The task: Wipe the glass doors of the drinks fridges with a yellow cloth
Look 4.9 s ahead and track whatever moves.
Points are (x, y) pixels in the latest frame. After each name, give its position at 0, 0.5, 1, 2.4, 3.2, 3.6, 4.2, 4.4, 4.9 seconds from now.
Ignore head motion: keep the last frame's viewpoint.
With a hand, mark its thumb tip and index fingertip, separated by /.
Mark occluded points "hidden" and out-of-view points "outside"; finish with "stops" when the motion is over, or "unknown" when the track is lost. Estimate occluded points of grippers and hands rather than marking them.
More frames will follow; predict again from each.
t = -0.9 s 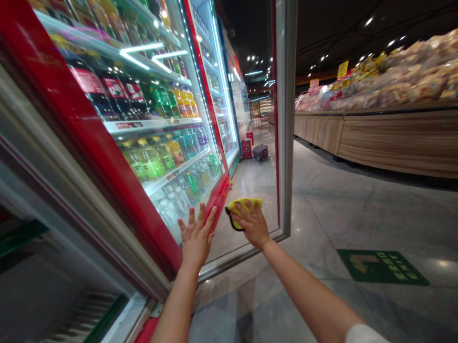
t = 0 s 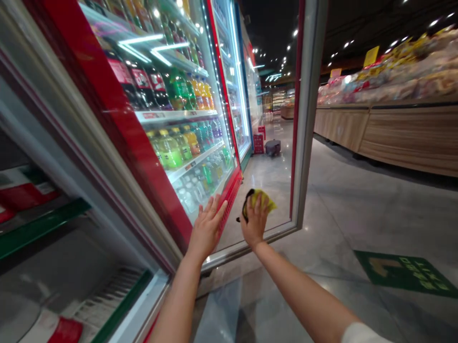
yellow cloth with black trim: (258, 203) (221, 226) (214, 249) (210, 246) (223, 245) (265, 228) (262, 229) (273, 219) (277, 219)
left hand: (214, 221)/(226, 202) (179, 230)/(194, 207) (179, 232)/(196, 207) (179, 265)/(179, 235) (192, 261)/(194, 241) (204, 255)/(207, 236) (216, 246)/(224, 231) (221, 243)/(232, 229) (218, 239)/(232, 226)
right hand: (246, 216)/(249, 199) (219, 237)/(206, 226) (203, 267)/(189, 265) (198, 262)/(185, 258) (221, 260)/(201, 262) (260, 241)/(242, 241) (262, 236)/(246, 236) (268, 227)/(254, 220) (271, 229)/(262, 213)

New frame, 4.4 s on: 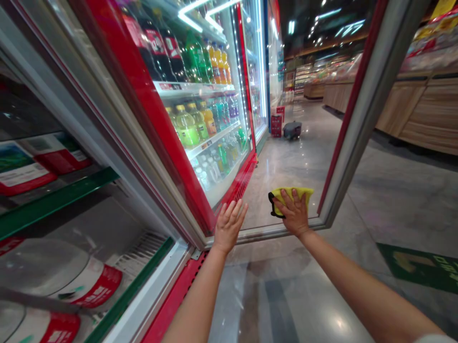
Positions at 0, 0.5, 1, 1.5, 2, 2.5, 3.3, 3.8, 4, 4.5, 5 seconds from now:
yellow cloth with black trim: (290, 201) (293, 202) (294, 194) (296, 200) (293, 206) (257, 216) (238, 235) (251, 232) (261, 230) (324, 221) (332, 216)
left hand: (235, 219)/(247, 207) (232, 215)/(247, 204) (237, 213)/(247, 198) (236, 215)/(247, 199) (232, 216)/(245, 201) (203, 223)/(224, 206) (203, 225)/(217, 210) (227, 225)/(242, 208) (243, 218)/(258, 203) (244, 216)/(258, 200) (257, 212)/(274, 199)
right hand: (283, 209)/(270, 201) (285, 212)/(278, 194) (290, 199)/(300, 183) (293, 200)/(305, 190) (295, 202)/(308, 188) (251, 217)/(263, 203) (238, 249)/(226, 248) (243, 247)/(231, 249) (256, 245)/(243, 248) (319, 230)/(306, 232) (318, 224)/(315, 228)

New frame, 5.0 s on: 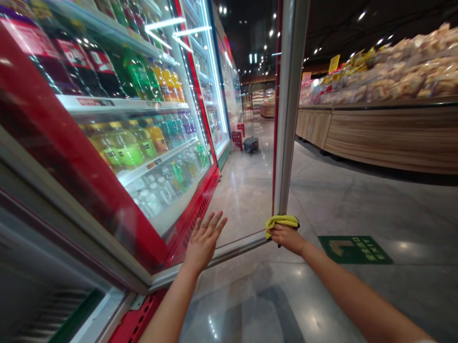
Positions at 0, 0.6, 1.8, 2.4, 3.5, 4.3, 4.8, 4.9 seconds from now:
yellow cloth with black trim: (281, 225) (285, 192) (283, 175) (296, 234) (287, 217) (291, 161) (287, 154) (287, 158)
left hand: (210, 236)/(227, 218) (229, 231)/(247, 218) (248, 217)/(265, 201) (265, 210)/(283, 195) (269, 203)/(290, 190) (267, 181)/(290, 165) (261, 166)/(284, 150) (261, 162)/(284, 144)
right hand: (271, 234)/(269, 240) (282, 198)/(269, 194) (283, 187)/(274, 179) (295, 236)/(292, 225) (283, 212)/(283, 202) (294, 159)/(290, 148) (286, 149)/(286, 140) (285, 149)/(286, 140)

